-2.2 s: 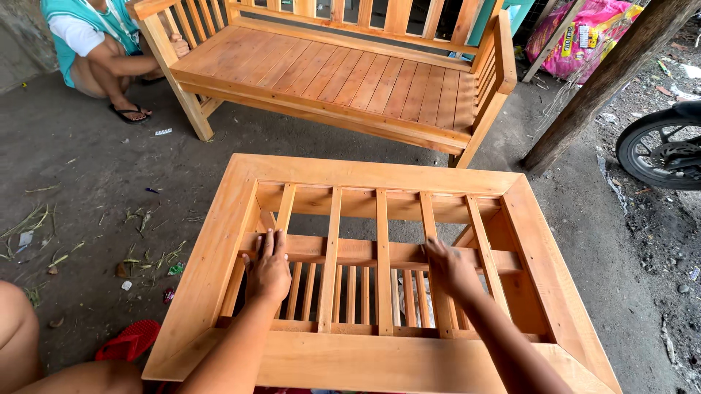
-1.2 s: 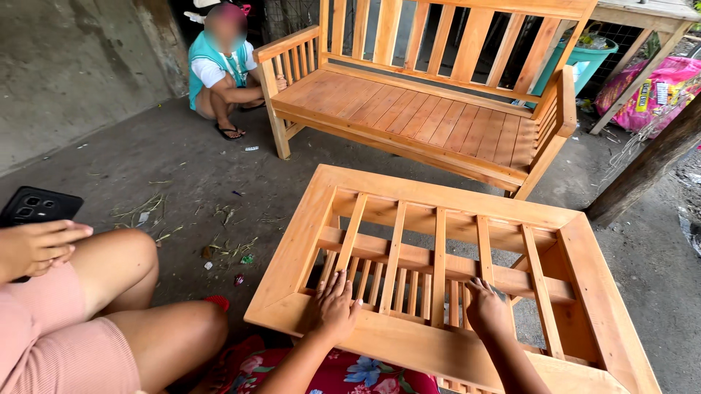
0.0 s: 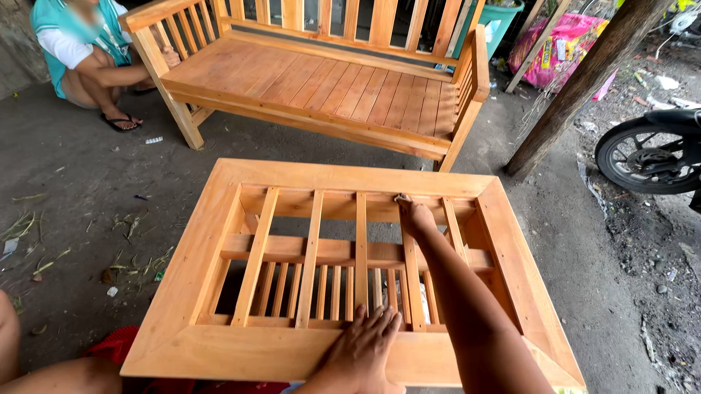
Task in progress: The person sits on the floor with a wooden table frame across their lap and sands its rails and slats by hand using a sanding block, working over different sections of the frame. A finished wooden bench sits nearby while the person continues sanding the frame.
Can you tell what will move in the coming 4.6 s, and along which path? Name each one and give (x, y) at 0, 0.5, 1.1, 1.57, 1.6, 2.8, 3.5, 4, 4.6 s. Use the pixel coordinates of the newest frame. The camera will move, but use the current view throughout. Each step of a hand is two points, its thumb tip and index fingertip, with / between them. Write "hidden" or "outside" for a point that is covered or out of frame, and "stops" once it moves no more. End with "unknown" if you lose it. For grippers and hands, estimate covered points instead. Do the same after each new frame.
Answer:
small folded gray sandpaper: (402, 199) (405, 214) (430, 321) (409, 210) (408, 206) (478, 287) (454, 220) (480, 312) (460, 255)
left hand: (406, 388)/(393, 313) (403, 392)/(397, 309) (403, 393)/(397, 312) outside/(394, 318) outside/(395, 318) (400, 390)/(393, 312) (408, 327)/(404, 312) (406, 367)/(394, 302) (392, 376)/(374, 309)
right hand: (396, 200)/(392, 196) (405, 217)/(390, 206) (449, 341)/(415, 322) (417, 221)/(397, 205) (414, 214)/(397, 201) (469, 294)/(464, 279) (450, 217)/(444, 212) (498, 319)/(473, 300) (458, 261)/(451, 251)

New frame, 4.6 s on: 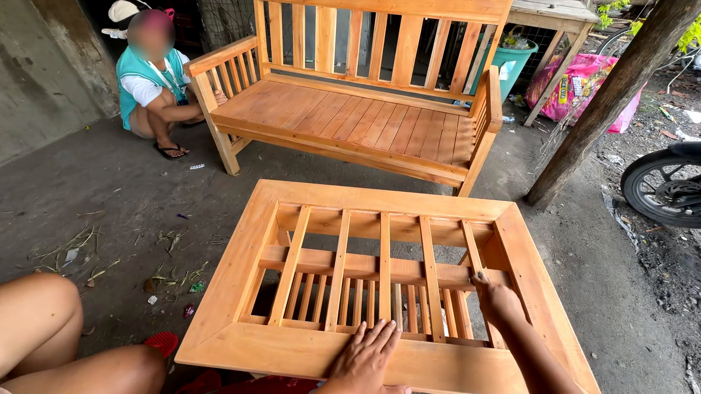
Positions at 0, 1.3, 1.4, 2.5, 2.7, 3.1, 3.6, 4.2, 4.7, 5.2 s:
small folded gray sandpaper: (480, 278) (383, 333) (382, 333) (323, 313) (321, 313) (340, 311) (363, 307) (391, 303) (462, 283) (461, 249)
left hand: (411, 393)/(394, 326) (368, 342)/(372, 329) (370, 345)/(374, 333) (315, 317)/(314, 314) (316, 315)/(314, 312) (323, 315)/(321, 307) (316, 317)/(318, 308) (382, 321)/(381, 302) (419, 389)/(406, 328) (410, 378)/(399, 345)
right hand: (478, 283)/(471, 274) (379, 355)/(370, 333) (382, 355)/(372, 334) (318, 346)/(320, 342) (316, 342)/(317, 336) (273, 332)/(278, 328) (287, 312)/(285, 304) (406, 316)/(392, 298) (468, 297)/(465, 281) (463, 251)/(463, 235)

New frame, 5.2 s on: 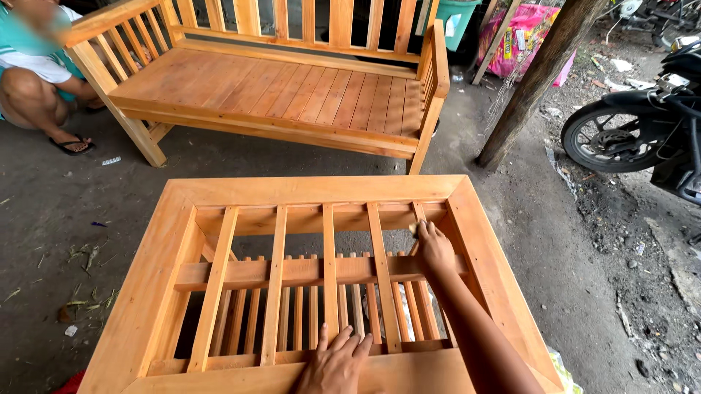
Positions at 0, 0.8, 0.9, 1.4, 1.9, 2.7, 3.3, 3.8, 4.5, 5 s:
small folded gray sandpaper: (417, 229) (429, 249) (427, 241) (419, 216) (447, 321) (448, 307) (448, 307) (450, 252) (450, 201) (506, 362)
left hand: (375, 373)/(362, 338) (382, 370)/(369, 327) (374, 352)/(371, 327) (388, 366)/(370, 330) (384, 386)/(364, 328) (382, 385)/(362, 330) (382, 383)/(362, 328) outside/(388, 332) (433, 373)/(432, 339) (425, 375)/(430, 349)
right hand: (419, 231)/(417, 214) (427, 256)/(430, 233) (427, 249)/(432, 233) (420, 219)/(421, 201) (447, 328)/(454, 314) (428, 303)/(447, 288) (427, 307)/(445, 290) (454, 273)/(441, 251) (443, 208)/(435, 189) (495, 380)/(486, 343)

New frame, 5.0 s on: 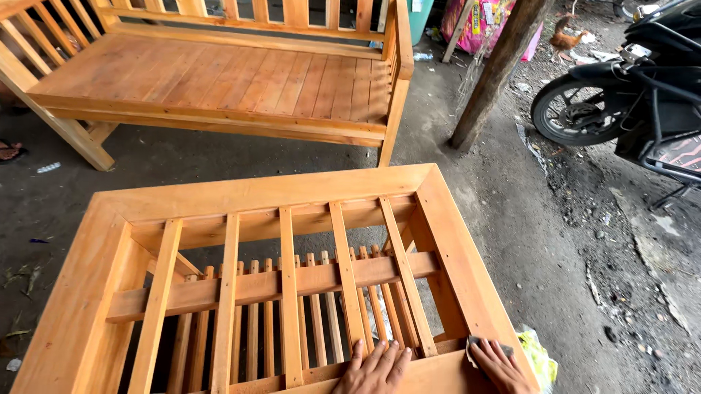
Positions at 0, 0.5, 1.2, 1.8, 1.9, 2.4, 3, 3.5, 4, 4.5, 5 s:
small folded gray sandpaper: (485, 349) (425, 177) (462, 278) (431, 201) (450, 243) (464, 303) (457, 284) (474, 295) (366, 333) (340, 331) (484, 335)
left hand: (405, 373)/(409, 346) (414, 367)/(415, 348) (400, 377)/(402, 352) (400, 384)/(397, 351) (399, 392)/(391, 349) outside/(392, 339) outside/(397, 328) (359, 389)/(350, 329) (260, 348)/(254, 314) (256, 351)/(253, 320) (256, 353)/(255, 326)
right hand: (476, 369)/(466, 331) (413, 180)/(412, 165) (464, 300)/(460, 277) (430, 207)/(421, 192) (455, 256)/(442, 237) (468, 327)/(453, 304) (454, 299)/(444, 275) (462, 304)/(463, 287) (380, 347)/(362, 319) (347, 354)/(333, 325) (481, 331)/(472, 319)

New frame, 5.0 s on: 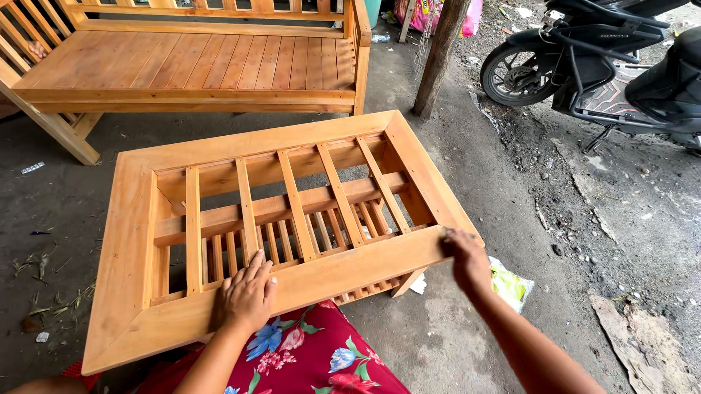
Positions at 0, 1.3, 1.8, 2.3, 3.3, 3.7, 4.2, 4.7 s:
small folded gray sandpaper: (451, 238) (377, 246) (329, 273) (343, 262) (286, 271) (234, 282) hidden hidden
left hand: (271, 279)/(266, 262) (271, 277)/(266, 263) (268, 279)/(266, 273) (253, 281)/(247, 278) (237, 280)/(237, 281) (207, 282)/(208, 268) (216, 281)/(215, 266) (236, 284)/(229, 266)
right hand: (449, 235)/(441, 229) (382, 256)/(373, 240) (342, 294)/(328, 273) (351, 281)/(334, 261) (300, 282)/(283, 265) (239, 301)/(228, 288) (244, 291)/(234, 284) (250, 284)/(244, 279)

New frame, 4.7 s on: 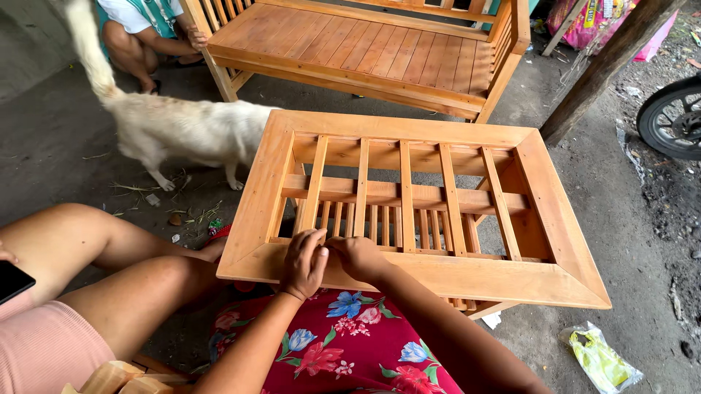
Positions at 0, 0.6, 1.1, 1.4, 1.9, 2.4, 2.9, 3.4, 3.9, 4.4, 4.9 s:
small folded gray sandpaper: hidden (306, 237) (297, 238) (289, 213) hidden hidden hidden (301, 232) (288, 219) (298, 210) (289, 216)
left hand: (325, 248)/(323, 230) (300, 247)/(301, 244) (285, 240)/(288, 245) (273, 222)/(284, 222) (293, 233)/(294, 231) (293, 229)/(294, 226) (284, 219)/(277, 232) (293, 233)/(298, 224) (286, 209)/(293, 210) (283, 215)/(294, 214) (290, 206)/(284, 204)
right hand: (333, 252)/(328, 246) (376, 256)/(375, 247) (374, 257)/(373, 249) (375, 256)/(373, 249) (375, 258)/(373, 250) stops

